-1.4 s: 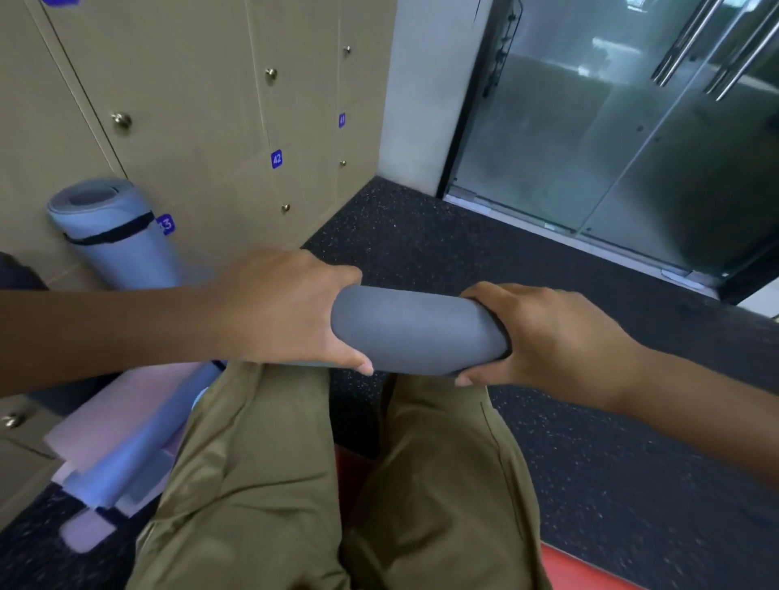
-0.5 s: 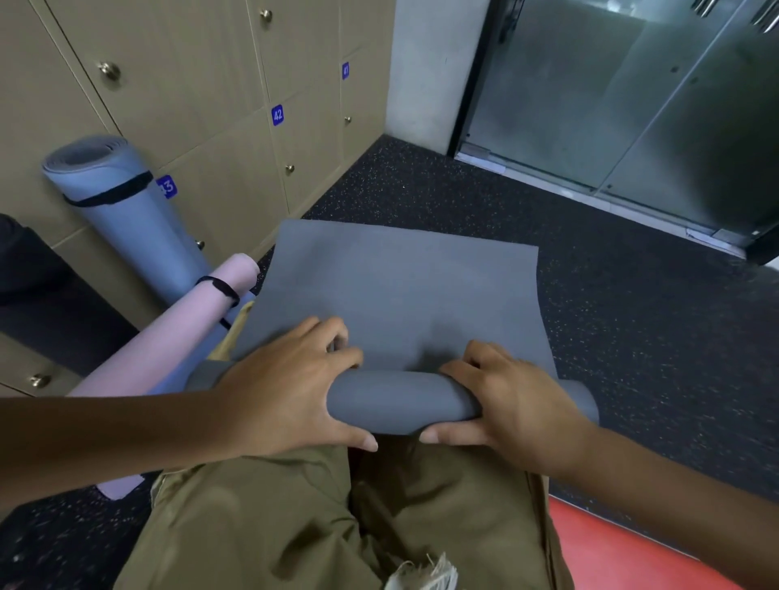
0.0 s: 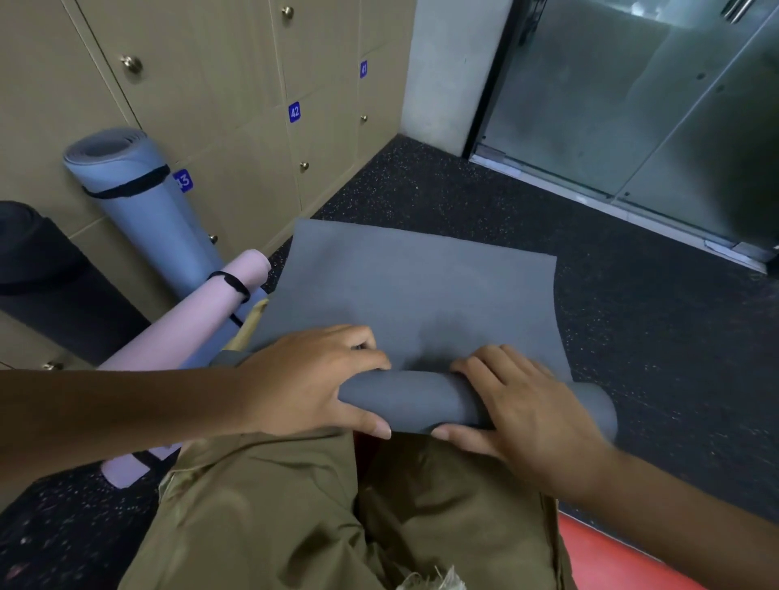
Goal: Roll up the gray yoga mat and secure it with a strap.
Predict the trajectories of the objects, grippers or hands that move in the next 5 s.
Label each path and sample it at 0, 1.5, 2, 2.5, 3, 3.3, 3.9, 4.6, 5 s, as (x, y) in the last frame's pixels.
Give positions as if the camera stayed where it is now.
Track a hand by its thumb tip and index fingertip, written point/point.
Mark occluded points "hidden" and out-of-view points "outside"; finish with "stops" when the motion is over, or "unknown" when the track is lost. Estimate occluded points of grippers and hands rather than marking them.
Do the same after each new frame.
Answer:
gray yoga mat: (411, 389) (421, 339) (421, 327) (424, 319) (414, 304) (423, 294) (413, 284) (413, 285) (411, 292)
left hand: (392, 432)/(387, 382) (410, 337)/(393, 321) (413, 329)/(380, 315) (416, 306)/(395, 297) (420, 322)/(396, 288) (425, 298)/(391, 294) (424, 309)/(390, 259) (403, 310)/(384, 276) (407, 306)/(394, 273)
right hand: (433, 431)/(454, 383) (452, 326)/(457, 328) (448, 302)/(453, 323) (467, 298)/(472, 310) (451, 271)/(455, 300) (458, 281)/(472, 291) (462, 255)/(474, 288) (451, 289)/(481, 265) (452, 289)/(472, 285)

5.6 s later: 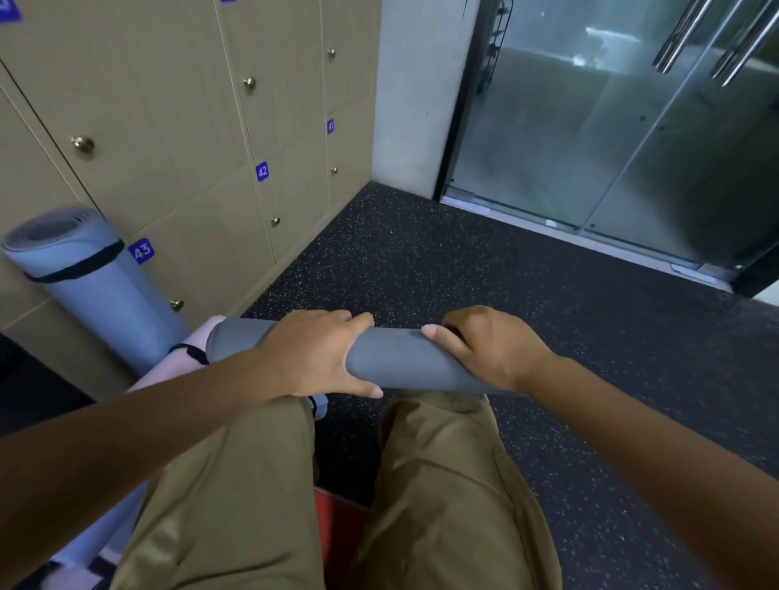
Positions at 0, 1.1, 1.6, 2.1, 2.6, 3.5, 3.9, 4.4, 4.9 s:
gray yoga mat: (380, 356) (398, 331) (404, 293) (418, 317) (372, 414) (396, 444) (444, 439) (425, 420) (431, 424)
left hand: (380, 398)/(362, 342) (409, 368)/(401, 304) (429, 328)/(402, 277) (445, 340)/(416, 304) (396, 438)/(369, 372) (479, 392)/(440, 325) (546, 438)/(514, 365) (576, 502)/(560, 410) (569, 497)/(557, 405)
right hand: (427, 326)/(448, 345) (448, 295)/(455, 336) (514, 260)/(531, 241) (515, 190)/(529, 160) (356, 315)/(358, 230) (440, 347)/(427, 253) (644, 447)/(634, 333) outside outside

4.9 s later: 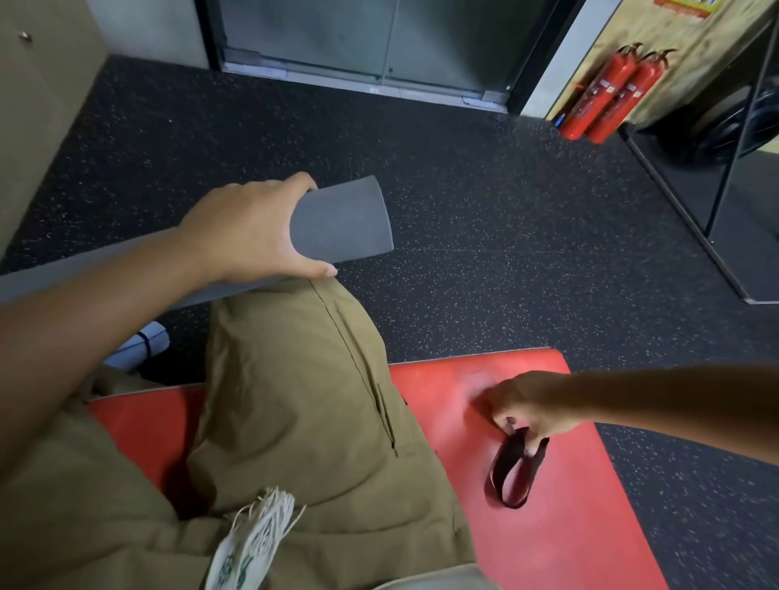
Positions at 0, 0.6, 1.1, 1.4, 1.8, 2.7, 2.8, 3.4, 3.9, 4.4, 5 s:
gray yoga mat: (183, 258) (186, 265) (185, 272) (186, 271) (187, 266) (188, 261) (184, 261) (179, 261) (172, 267) (166, 270) (163, 240)
black elastic strap: (517, 468) (469, 412) (420, 312) (399, 289) (369, 258) (387, 223) (384, 222) (381, 195) (367, 175) (288, 153) (203, 104)
left hand: (337, 271)/(313, 201) (335, 268)/(306, 199) (328, 268)/(298, 196) (329, 265)/(297, 193) (328, 262)/(295, 189) (322, 254)/(285, 185) (321, 254)/(284, 184) (317, 250)/(278, 182) (312, 250)/(272, 182) (309, 246)/(268, 179) (282, 196)/(234, 128)
right hand: (519, 448)/(503, 430) (469, 394)/(479, 395) (435, 284)/(426, 305) (431, 250)/(404, 268) (382, 262)/(360, 249) (420, 199)/(396, 221) (427, 199)/(398, 222) (427, 178)/(381, 174) (366, 186)/(354, 165) (277, 225)/(300, 116) (230, 178)/(209, 74)

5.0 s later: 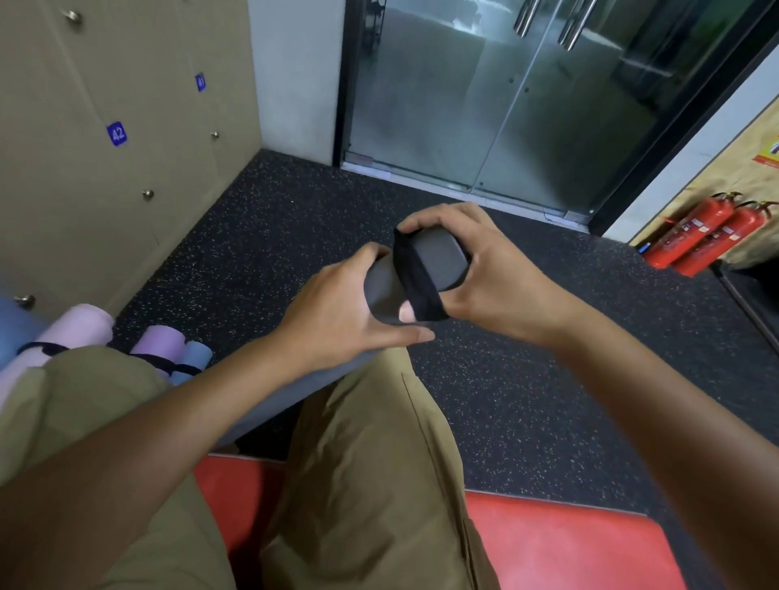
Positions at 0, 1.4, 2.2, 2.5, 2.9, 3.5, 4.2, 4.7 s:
gray yoga mat: (329, 353) (216, 396) (227, 401) (234, 393) (251, 384) (265, 370) (267, 365) (275, 361)
black elastic strap: (416, 277) (224, 315) (232, 336) (238, 327) (264, 329) (261, 318) (273, 324) (289, 330)
left hand: (434, 335)/(398, 266) (118, 290)/(191, 219) (195, 284)/(207, 268) (198, 287)/(205, 283) (220, 307)/(207, 300) (197, 267)/(231, 292) (230, 312)/(256, 314) (259, 310)/(249, 271)
right hand: (399, 316)/(401, 234) (216, 351)/(219, 126) (223, 361)/(233, 178) (240, 349)/(265, 164) (251, 363)/(303, 200) (251, 347)/(293, 202) (261, 338)/(303, 210) (288, 296)/(299, 197)

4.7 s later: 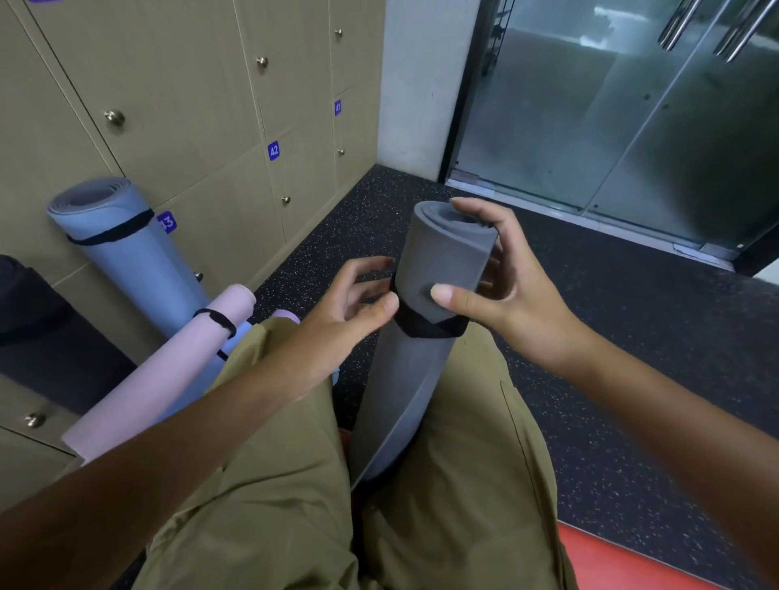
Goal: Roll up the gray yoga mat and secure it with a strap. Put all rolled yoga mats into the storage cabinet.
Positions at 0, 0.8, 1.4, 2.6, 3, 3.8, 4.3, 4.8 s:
gray yoga mat: (411, 347) (373, 229) (186, 318) (174, 424) (180, 423) (201, 383) (204, 374) (149, 412)
black elastic strap: (426, 322) (412, 159) (236, 226) (156, 321) (158, 320) (204, 271) (225, 263) (154, 282)
wooden cabinet door number 38: (173, 85) (173, 85) (173, 85) (173, 85) (170, 79) (282, 77) (314, 65) (313, 45)
left hand: (401, 302)/(393, 269) (431, 215)/(396, 121) (256, 277)/(229, 214) (185, 356)/(139, 307) (188, 351)/(146, 308) (233, 308)/(196, 264) (250, 301)/(211, 255) (192, 325)/(144, 270)
right hand: (438, 291)/(454, 209) (502, 164)/(524, 110) (371, 225)/(372, 200) (115, 143)/(112, 116) (121, 134)/(126, 125) (302, 152)/(313, 145) (328, 177)/(353, 146) (195, 215)/(202, 182)

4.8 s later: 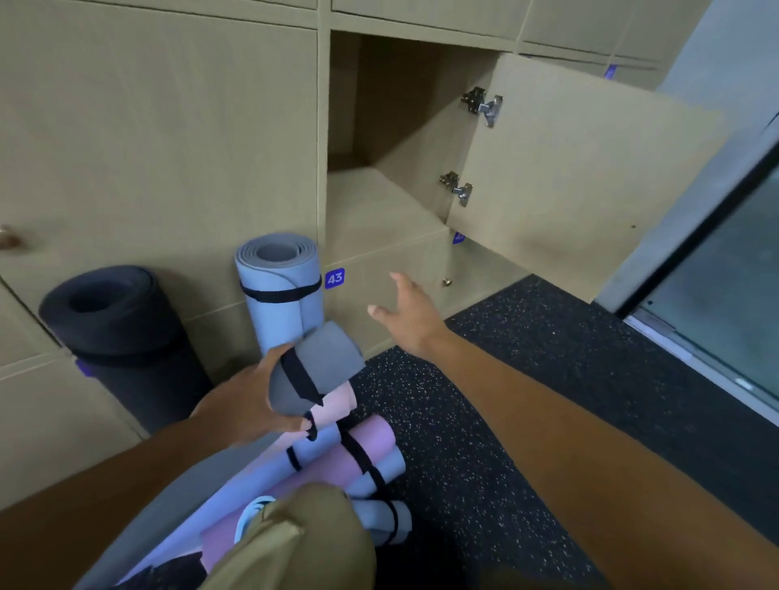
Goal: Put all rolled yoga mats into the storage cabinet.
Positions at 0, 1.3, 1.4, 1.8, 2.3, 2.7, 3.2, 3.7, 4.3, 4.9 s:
gray yoga mat: (231, 444) (246, 485) (252, 438) (252, 438) (252, 438) (252, 438) (252, 438) hidden hidden hidden
black elastic strap: (301, 378) (272, 459) (255, 482) (255, 482) (255, 482) (255, 482) hidden hidden hidden hidden
thick light-blue rolled yoga mat: (285, 304) (465, 293) (499, 280) (685, 212) (610, 246) (448, 192) (413, 183) (387, 157) (361, 156) (353, 155)
left hand: (311, 433)/(297, 341) (307, 410)/(264, 379) (328, 393)/(288, 365) (555, 278)/(494, 264) (535, 159)/(618, 250) (478, 173)/(419, 188) (431, 192)/(386, 161) (398, 190)/(363, 139) (371, 189)/(346, 138) (374, 201)/(366, 183)
right hand: (373, 307)/(394, 271) (507, 265)/(538, 263) (557, 253)/(593, 251) outside (560, 383)/(639, 343) (525, 335)/(587, 287) (444, 277)/(453, 268) (437, 293)/(433, 289) (451, 293)/(448, 294) (452, 297)/(451, 295)

